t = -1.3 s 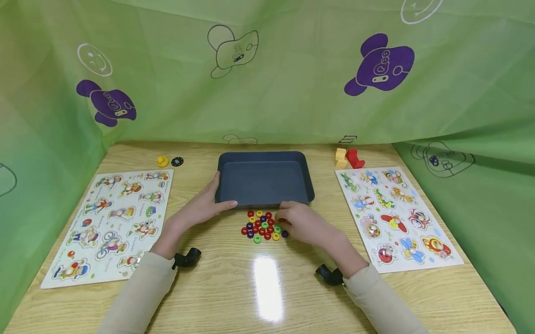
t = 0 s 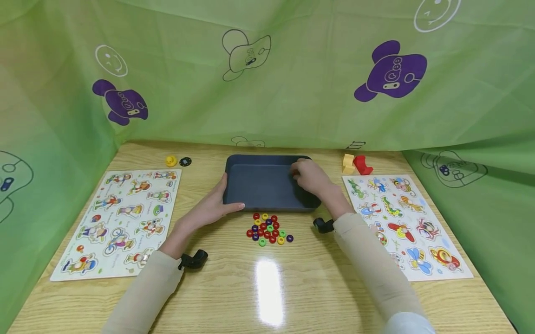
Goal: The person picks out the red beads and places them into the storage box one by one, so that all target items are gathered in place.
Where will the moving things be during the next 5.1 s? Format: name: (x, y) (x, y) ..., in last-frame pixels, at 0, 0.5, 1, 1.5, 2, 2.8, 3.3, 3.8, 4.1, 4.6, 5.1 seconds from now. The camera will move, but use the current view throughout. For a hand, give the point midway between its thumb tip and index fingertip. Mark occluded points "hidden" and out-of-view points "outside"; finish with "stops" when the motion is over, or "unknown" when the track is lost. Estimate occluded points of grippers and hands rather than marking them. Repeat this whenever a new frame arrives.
red bead: (276, 225) (276, 225) (278, 216) (280, 208) hidden hidden (288, 174) stops
red bead: (274, 218) (274, 218) (274, 218) (274, 218) (274, 218) (274, 218) (274, 218) (276, 202) (278, 192) (280, 176) (280, 175)
right hand: (296, 174) (289, 206) (279, 229) (283, 213) (288, 175) (292, 173) (281, 213) (281, 224) (281, 226) (282, 181) (282, 172)

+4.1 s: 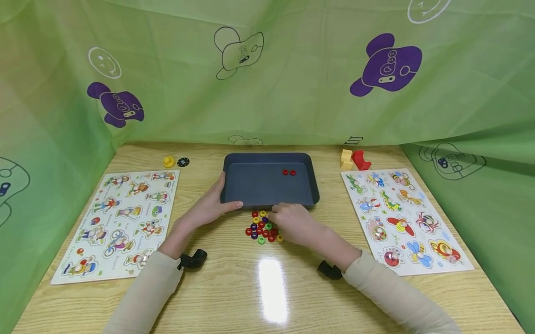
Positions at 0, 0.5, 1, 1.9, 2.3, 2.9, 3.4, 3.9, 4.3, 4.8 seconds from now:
red bead: (275, 189) (277, 174) stops
red bead: (274, 232) (274, 232) (274, 232) (274, 232) hidden hidden hidden (275, 172) stops
right hand: (280, 223) (279, 178) (279, 170) (277, 203) (277, 233) (277, 234) (277, 236) (276, 177) (276, 169) (273, 172)

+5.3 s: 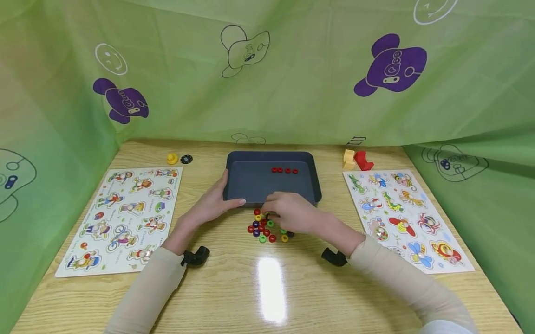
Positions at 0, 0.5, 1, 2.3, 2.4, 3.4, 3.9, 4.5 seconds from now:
red bead: (263, 223) (264, 210) (264, 196) hidden hidden (270, 166) stops
red bead: (257, 212) (257, 212) (257, 212) (257, 212) (257, 212) (260, 204) (262, 200) (261, 165)
right hand: (271, 218) (266, 226) (267, 203) (271, 176) (270, 184) (264, 220) (262, 203) (264, 166)

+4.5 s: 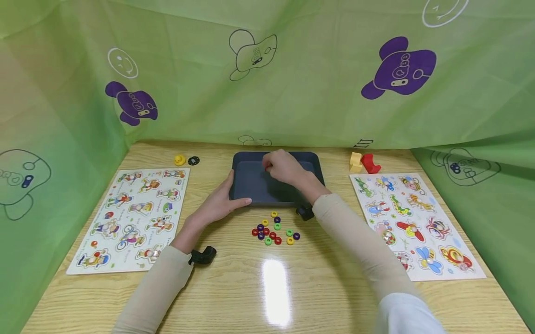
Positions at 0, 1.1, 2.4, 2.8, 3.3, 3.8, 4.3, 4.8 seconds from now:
red bead: (266, 231) (266, 231) (264, 229) (270, 182) (272, 167) stops
right hand: (270, 168) (282, 170) (266, 232) (271, 188) (276, 169) (277, 171) (275, 207) (274, 241)

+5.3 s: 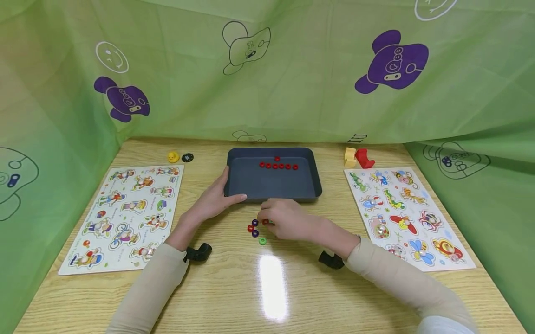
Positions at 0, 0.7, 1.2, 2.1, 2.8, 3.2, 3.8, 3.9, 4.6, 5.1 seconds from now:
red bead: (265, 221) (257, 167) stops
red bead: (251, 228) (251, 228) (251, 228) (251, 228) (253, 218) (254, 212) (254, 168) stops
right hand: (268, 226) (259, 169) (259, 165) (261, 200) (252, 232) (255, 218) (255, 172) (254, 167) (252, 164) (263, 182)

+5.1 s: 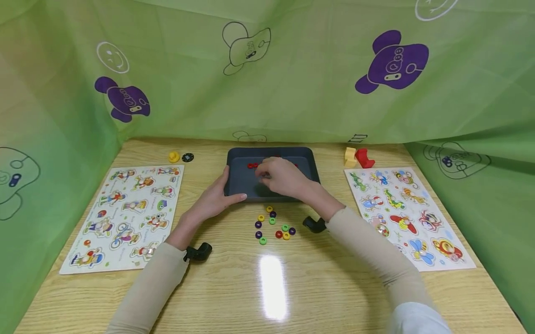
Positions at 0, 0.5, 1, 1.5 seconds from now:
red bead: (278, 235) (278, 235) (283, 222) (287, 210)
right hand: (263, 181) (280, 232) (284, 235) (289, 214)

